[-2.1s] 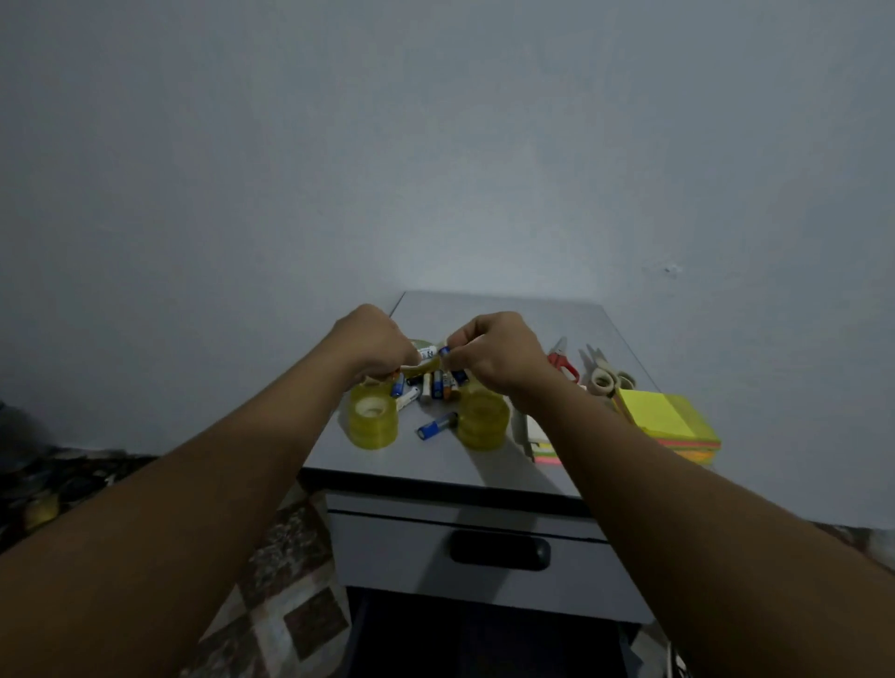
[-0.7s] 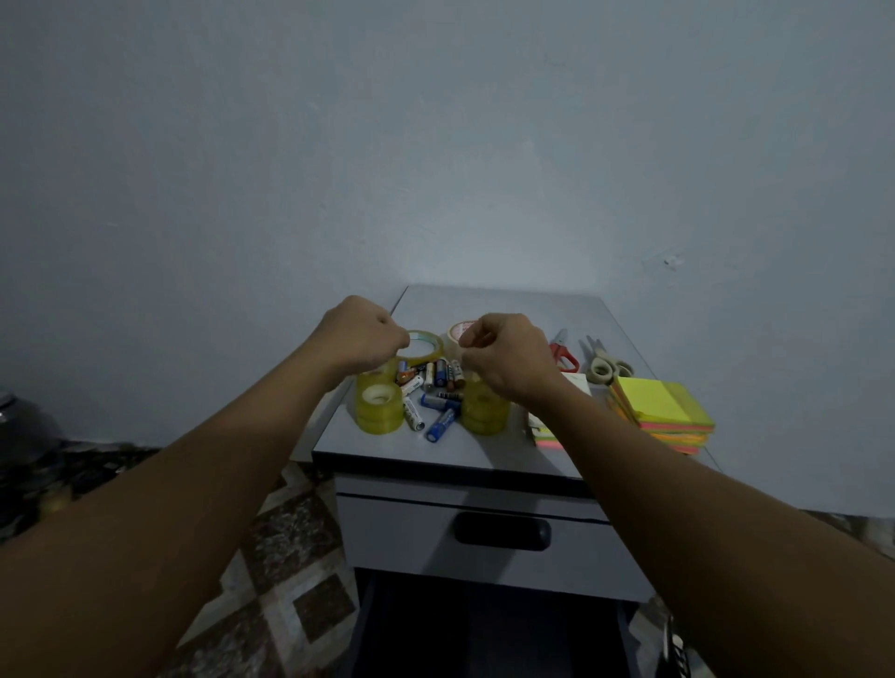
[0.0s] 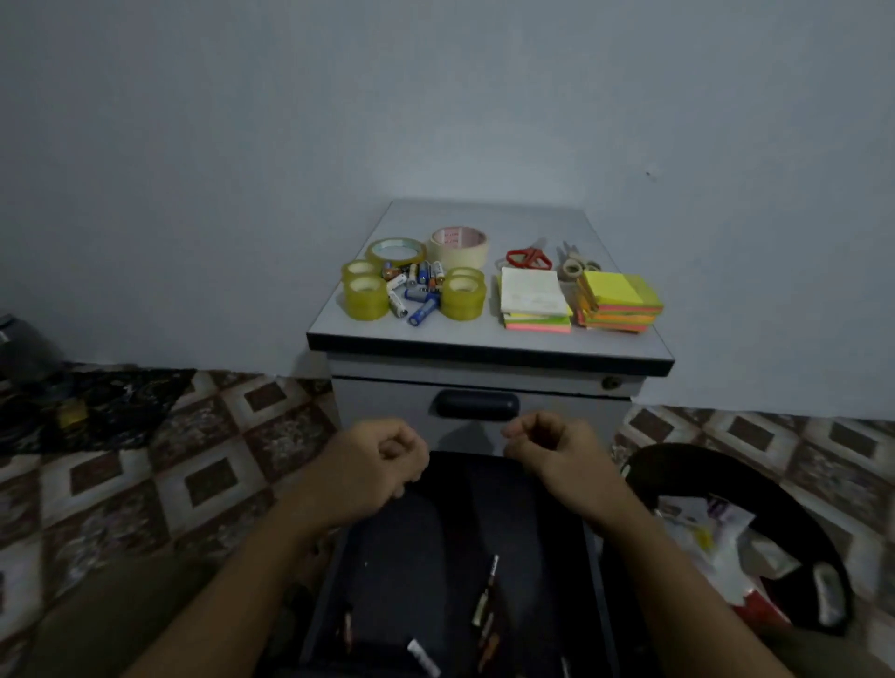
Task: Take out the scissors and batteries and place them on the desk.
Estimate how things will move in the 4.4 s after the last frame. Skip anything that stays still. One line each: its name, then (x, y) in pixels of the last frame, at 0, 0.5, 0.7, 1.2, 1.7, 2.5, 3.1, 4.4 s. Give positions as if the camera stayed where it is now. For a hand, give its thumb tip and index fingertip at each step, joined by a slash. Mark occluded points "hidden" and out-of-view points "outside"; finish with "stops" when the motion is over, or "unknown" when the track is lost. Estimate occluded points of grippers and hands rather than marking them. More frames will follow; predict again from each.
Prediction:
handful of white and gold batteries: (422, 657) (422, 657) (432, 659) (455, 593) (450, 592) (435, 579) (433, 573) (365, 295)
handful of black and orange batteries: (485, 622) (485, 622) (487, 610) (488, 586) (491, 584) (488, 583) (491, 580) (478, 266)
left hand: (423, 452)/(422, 462) (440, 667)/(431, 584) outside/(437, 585) (460, 621)/(454, 569) (456, 607)/(462, 555) (441, 593)/(437, 573) (438, 591)/(437, 587) (399, 287)/(377, 289)
right hand: (511, 443)/(506, 441) (489, 647)/(495, 578) (483, 661)/(495, 555) (483, 613)/(501, 553) (492, 600)/(495, 562) (485, 592)/(489, 571) (488, 591)/(484, 584) (481, 294)/(488, 287)

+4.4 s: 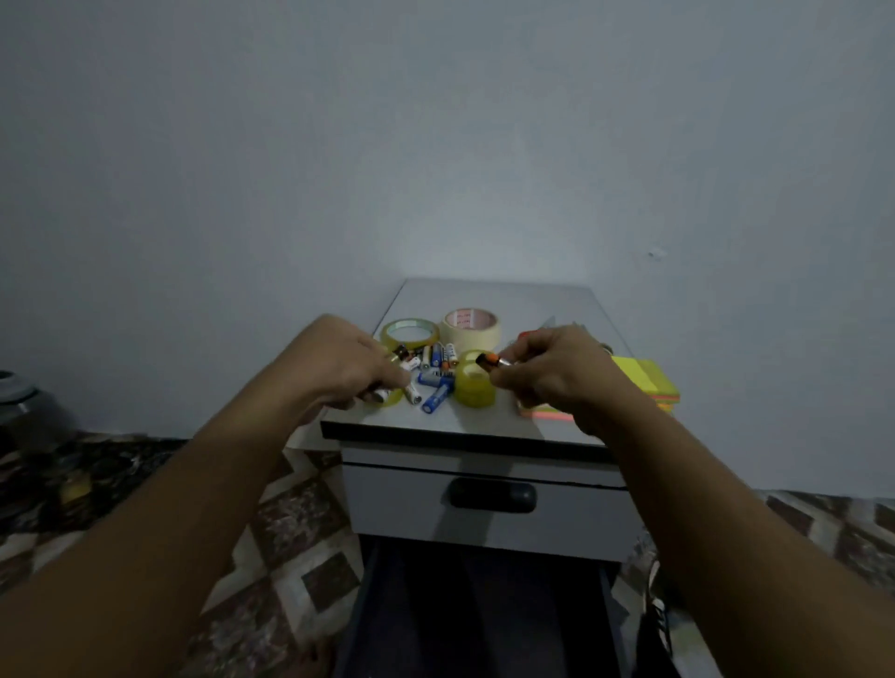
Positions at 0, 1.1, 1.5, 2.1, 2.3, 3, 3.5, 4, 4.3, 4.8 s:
handful of white and gold batteries: (382, 391) (423, 371) stops
handful of black and orange batteries: (492, 361) (448, 344) (446, 346) (460, 347) stops
left hand: (415, 379)/(393, 380) (444, 373)/(411, 347) (437, 355)/(411, 341) (397, 337)/(396, 349) (403, 408)/(402, 420) outside outside outside outside outside
right hand: (495, 384)/(502, 377) (445, 341)/(463, 333) (451, 338)/(467, 332) (503, 307)/(493, 308) (527, 368)/(519, 362) outside outside outside outside outside

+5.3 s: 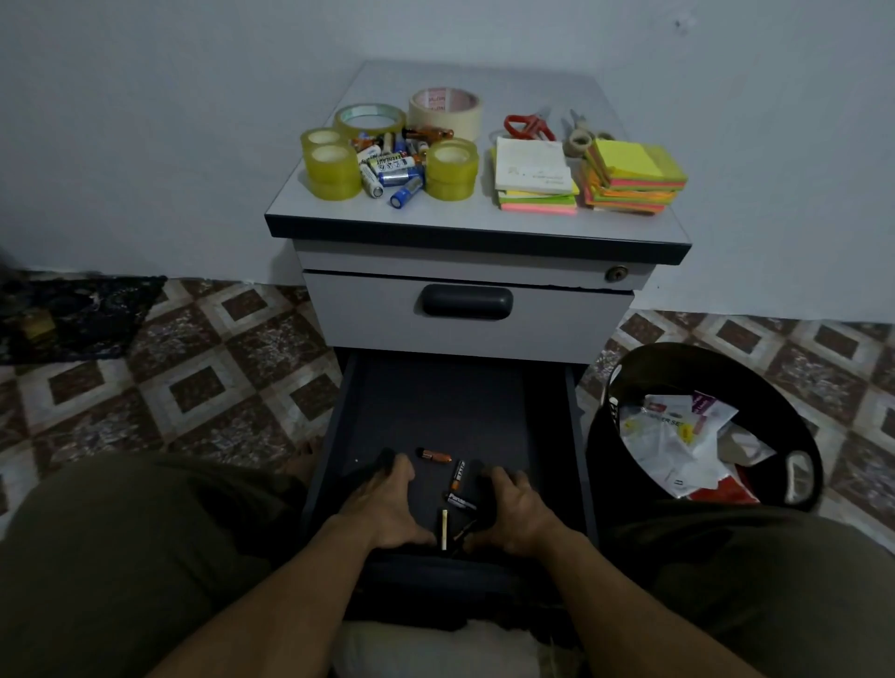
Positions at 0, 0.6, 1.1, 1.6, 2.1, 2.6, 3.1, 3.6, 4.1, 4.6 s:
handful of orange and gold batteries: (439, 489) (439, 489) (431, 486) (430, 477) (430, 477) (441, 478) (449, 475) (440, 474) (432, 475) (430, 472)
handful of black batteries: (463, 512) (461, 489) (460, 488) (467, 485) (465, 483) (483, 470) (486, 469) (483, 473) (477, 472) (474, 474)
left hand: (440, 545)/(417, 479) (445, 527)/(409, 436) (437, 515)/(426, 462) (432, 503)/(424, 472) (425, 492)/(422, 477) (433, 489)/(436, 463) (439, 480)/(474, 449) (435, 485)/(449, 456) (436, 492)/(434, 461) (434, 486)/(432, 464)
right hand: (464, 550)/(482, 473) (459, 517)/(481, 463) (452, 513)/(468, 467) (468, 507)/(482, 464) (475, 506)/(470, 464) (479, 487)/(494, 455) (487, 491)/(498, 466) (488, 488)/(493, 465) (480, 487)/(488, 466) (477, 488)/(481, 461)

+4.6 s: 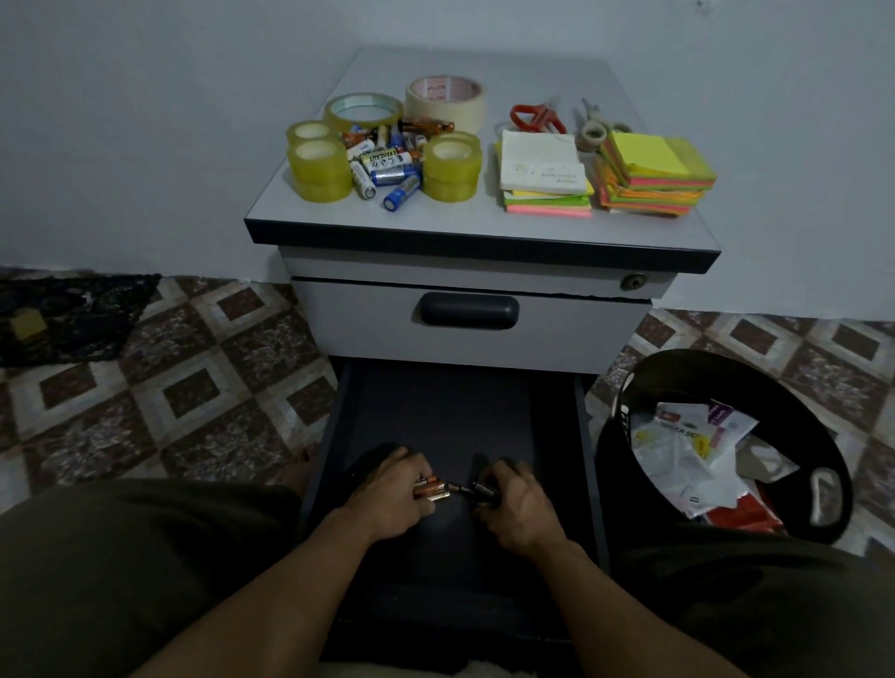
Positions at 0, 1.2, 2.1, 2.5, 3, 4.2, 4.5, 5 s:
handful of orange and gold batteries: (429, 489) (433, 491) (428, 481) (429, 484) (430, 490) (431, 436) (396, 364) (335, 55)
handful of black batteries: (477, 491) (480, 489) (486, 482) (489, 485) (490, 482) (494, 447) (507, 376) (452, 74)
left hand: (434, 504)/(432, 480) (435, 497)/(428, 492) (431, 483)/(431, 475) (430, 481)/(432, 475) (423, 492)/(426, 482) (434, 446)/(433, 444) (407, 372)/(396, 379) (353, 97)/(336, 93)
right hand: (479, 506)/(484, 476) (479, 491)/(482, 480) (485, 484)/(487, 480) (484, 489)/(487, 483) (489, 485)/(490, 478) (490, 466)/(491, 462) (501, 397)/(506, 401) (447, 108)/(457, 107)

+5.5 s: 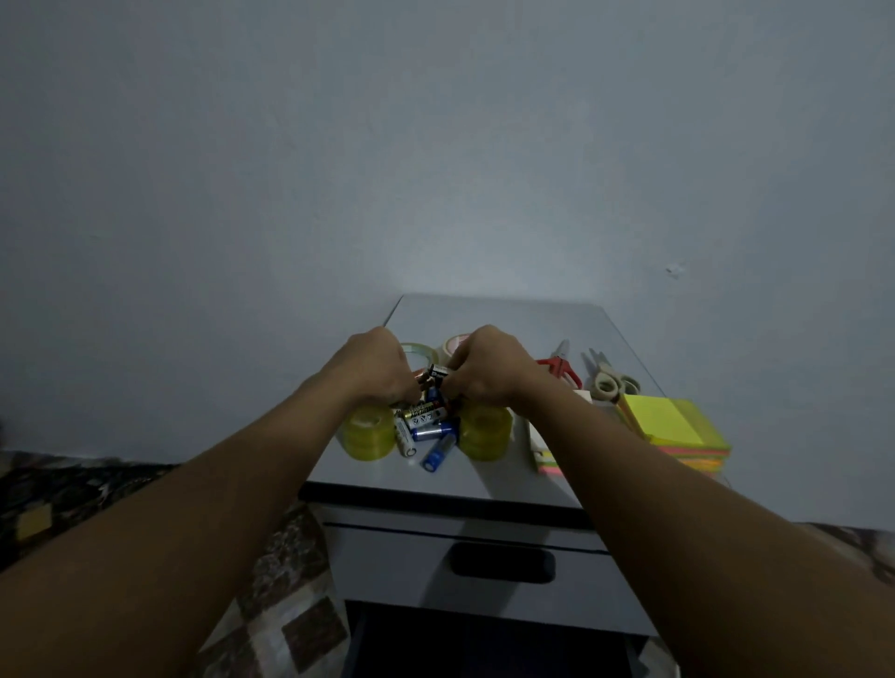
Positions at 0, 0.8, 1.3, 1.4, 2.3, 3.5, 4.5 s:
handful of orange and gold batteries: (418, 379) (404, 392) stops
left hand: (420, 399)/(405, 388) (404, 372)/(392, 378) (370, 369)/(372, 378) (367, 371)/(371, 373) (352, 377)/(354, 385) (321, 374)/(326, 386) outside
right hand: (441, 388)/(450, 384) (439, 387)/(448, 387) (437, 391)/(443, 387) (437, 390)/(442, 388) (444, 376)/(450, 380) (514, 365)/(497, 358) outside

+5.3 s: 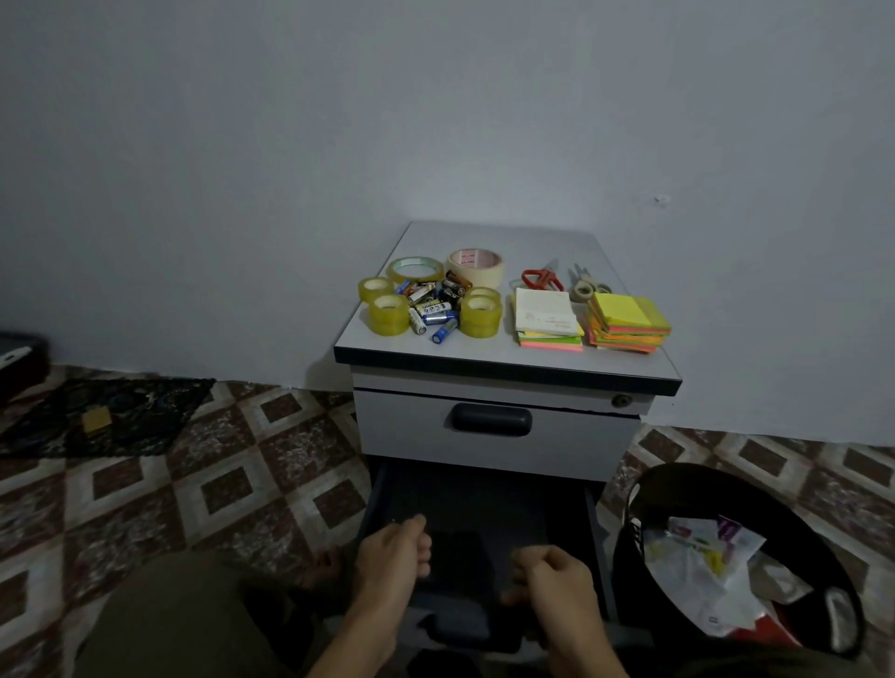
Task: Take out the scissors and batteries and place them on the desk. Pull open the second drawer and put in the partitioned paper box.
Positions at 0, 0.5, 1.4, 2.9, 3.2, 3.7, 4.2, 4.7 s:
grey drawer with dark interior: (478, 559) (480, 514) (479, 497) (477, 495) (477, 495) (477, 495) (477, 495) hidden
grey drawer with cardboard dividers: (491, 432) (491, 432) (491, 432) (490, 432) (489, 444) (491, 457) (489, 454) (488, 518)
left hand: (419, 514)/(432, 542) (422, 492)/(431, 508) (443, 471)/(439, 470) (439, 476)/(440, 459) (419, 493)/(428, 488) (348, 426)/(326, 407) (366, 411)/(362, 394) (340, 470)/(339, 489)
right hand: (516, 558)/(510, 565) (529, 516)/(524, 528) (510, 484)/(517, 471) (503, 448)/(518, 418) (508, 459)/(520, 429) (547, 458)/(546, 442) (584, 448)/(589, 422) (630, 514)/(619, 503)

